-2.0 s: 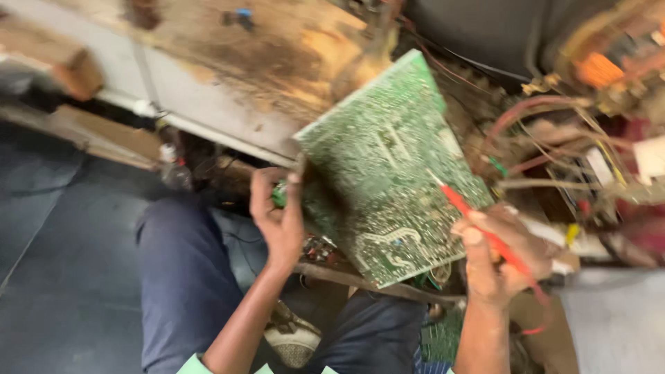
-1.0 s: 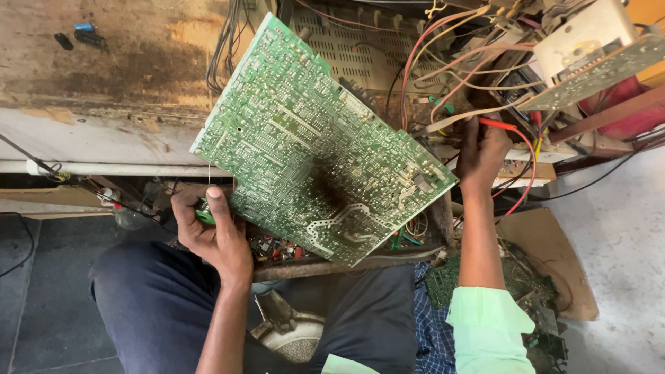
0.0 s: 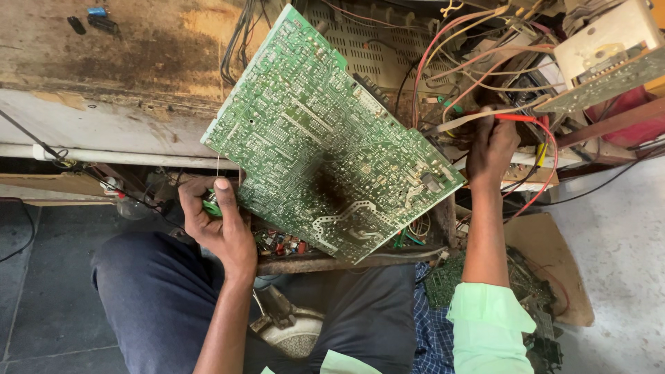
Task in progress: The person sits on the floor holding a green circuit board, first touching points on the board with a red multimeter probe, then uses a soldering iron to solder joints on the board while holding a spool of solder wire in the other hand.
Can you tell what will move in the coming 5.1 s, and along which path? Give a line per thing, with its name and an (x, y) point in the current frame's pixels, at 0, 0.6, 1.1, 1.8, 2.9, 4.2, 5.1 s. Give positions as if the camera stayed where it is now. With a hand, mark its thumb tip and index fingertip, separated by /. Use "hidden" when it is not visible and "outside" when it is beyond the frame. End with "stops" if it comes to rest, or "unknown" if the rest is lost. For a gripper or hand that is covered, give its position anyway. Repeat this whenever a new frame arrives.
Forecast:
red multimeter probe: (509, 117) (509, 115) (562, 172) (339, 137) (343, 143) (355, 160) (353, 172)
green solder wire spool: (212, 205) (206, 207) (194, 207) (191, 206) (188, 204) (187, 206) (183, 208)
left hand: (218, 172)/(219, 180) (210, 168)/(210, 175) (204, 186)/(199, 182) (204, 193)/(195, 185) (202, 187)/(193, 183) (200, 180)/(193, 180) (196, 181)/(189, 180)
right hand: (487, 102)/(476, 119) (487, 104)/(480, 117) (578, 179)/(576, 165) (334, 142)/(342, 128) (338, 150)/(345, 133) (357, 173)/(347, 166) (353, 179)/(344, 171)

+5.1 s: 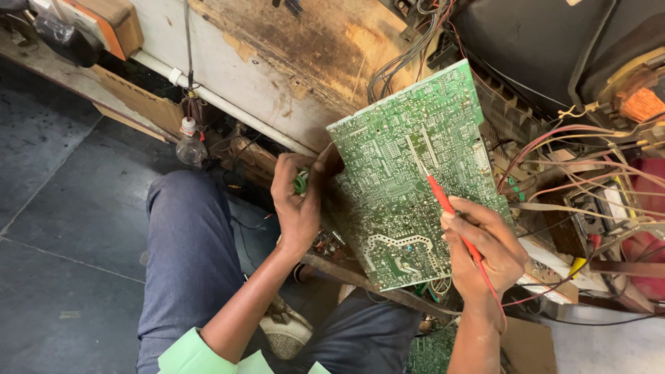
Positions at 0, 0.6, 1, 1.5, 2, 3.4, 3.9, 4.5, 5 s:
red multimeter probe: (452, 216) (446, 209) (467, 207) (455, 201) (458, 199) (455, 200) (453, 201) (623, 310) (568, 236)
green solder wire spool: (300, 183) (299, 181) (299, 181) (298, 181) (297, 180) (298, 180) (299, 181) (304, 184) (320, 188)
left hand: (319, 166)/(316, 164) (318, 165)/(315, 164) (316, 164)/(313, 162) (316, 164)/(313, 163) (315, 162)/(312, 163) (317, 163)/(313, 163) (317, 162)/(313, 163) (323, 164)/(314, 168) (342, 159)/(329, 162)
right hand: (445, 221)/(449, 213) (438, 216)/(443, 207) (456, 215)/(466, 205) (446, 212)/(450, 204) (459, 220)/(451, 206) (460, 222)/(464, 208) (462, 226)/(457, 215) (602, 304)/(618, 294) (569, 215)/(551, 241)

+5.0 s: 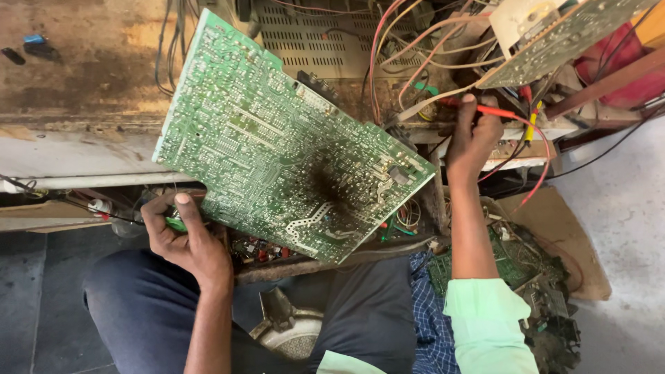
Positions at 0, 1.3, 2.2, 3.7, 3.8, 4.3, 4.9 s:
red multimeter probe: (482, 108) (476, 98) (463, 181) (310, 138) (311, 140) (318, 148) (343, 161)
left hand: (175, 183)/(178, 189) (178, 181)/(181, 188) (182, 193)/(183, 197) stops
right hand: (471, 86)/(471, 122) (457, 82)/(447, 98) (459, 184)/(457, 163) (300, 141)/(293, 124) (302, 144)/(293, 127) (311, 157)/(301, 141) (337, 168)/(322, 159)

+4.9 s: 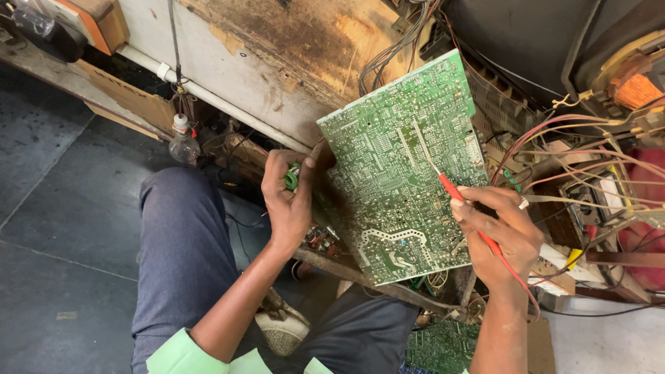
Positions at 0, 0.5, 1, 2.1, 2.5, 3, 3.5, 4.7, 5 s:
red multimeter probe: (467, 211) (465, 205) (462, 206) (457, 190) (454, 177) (457, 183) (455, 185) (456, 186) (462, 193)
right hand: (451, 212)/(454, 200) (448, 206)/(457, 192) (447, 206)/(454, 193) (441, 190)/(454, 171) (435, 178)/(450, 157) (439, 182)/(455, 164) (438, 182)/(451, 164) (442, 181)/(453, 167) (445, 187)/(457, 177)

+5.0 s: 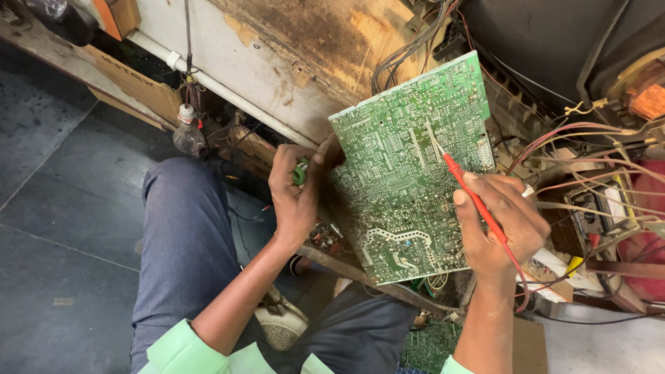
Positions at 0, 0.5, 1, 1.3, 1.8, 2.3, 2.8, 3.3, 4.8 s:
red multimeter probe: (473, 195) (466, 191) (457, 200) (447, 193) (428, 174) (425, 184) (433, 195) (429, 194) (439, 205)
right hand: (455, 189)/(468, 179) (447, 186)/(462, 171) (440, 195)/(451, 181) (433, 189)/(442, 175) (426, 187)/(414, 178) (418, 205)/(423, 186) (433, 215)/(427, 203) (431, 212)/(420, 202) (428, 225)/(442, 208)

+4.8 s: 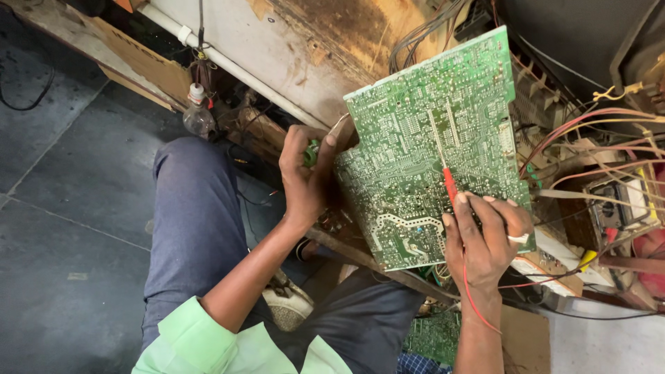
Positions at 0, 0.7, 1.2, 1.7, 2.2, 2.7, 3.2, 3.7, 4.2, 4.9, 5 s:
red multimeter probe: (452, 193) (456, 203) (491, 252) (472, 261) (477, 278) (528, 312) (495, 282) (485, 301) stops
green solder wire spool: (311, 153) (305, 159) (306, 194) (329, 276) (330, 277) (329, 275) (320, 272) (337, 231) (356, 231) (384, 231) (410, 246)
soldering iron: hidden hidden hidden hidden hidden hidden hidden hidden hidden (583, 343) (567, 330)
left hand: (331, 138)/(326, 138) (325, 142)/(322, 145) (328, 179)/(322, 181) (350, 267)/(350, 259) (353, 266)/(351, 262) (353, 266)/(349, 261) (340, 262)/(333, 255) (354, 216)/(355, 214) (361, 223)/(349, 185) (420, 244)/(405, 238) (445, 269)/(429, 261)
right hand: (441, 212)/(456, 195) (444, 217)/(460, 201) (477, 259)/(496, 246) (463, 270)/(477, 258) (467, 287)/(481, 276) (523, 313)/(531, 305) (504, 312)/(493, 291) (559, 262)/(576, 251) (561, 262)/(555, 263) (568, 334)/(581, 334) (544, 323)/(560, 321)

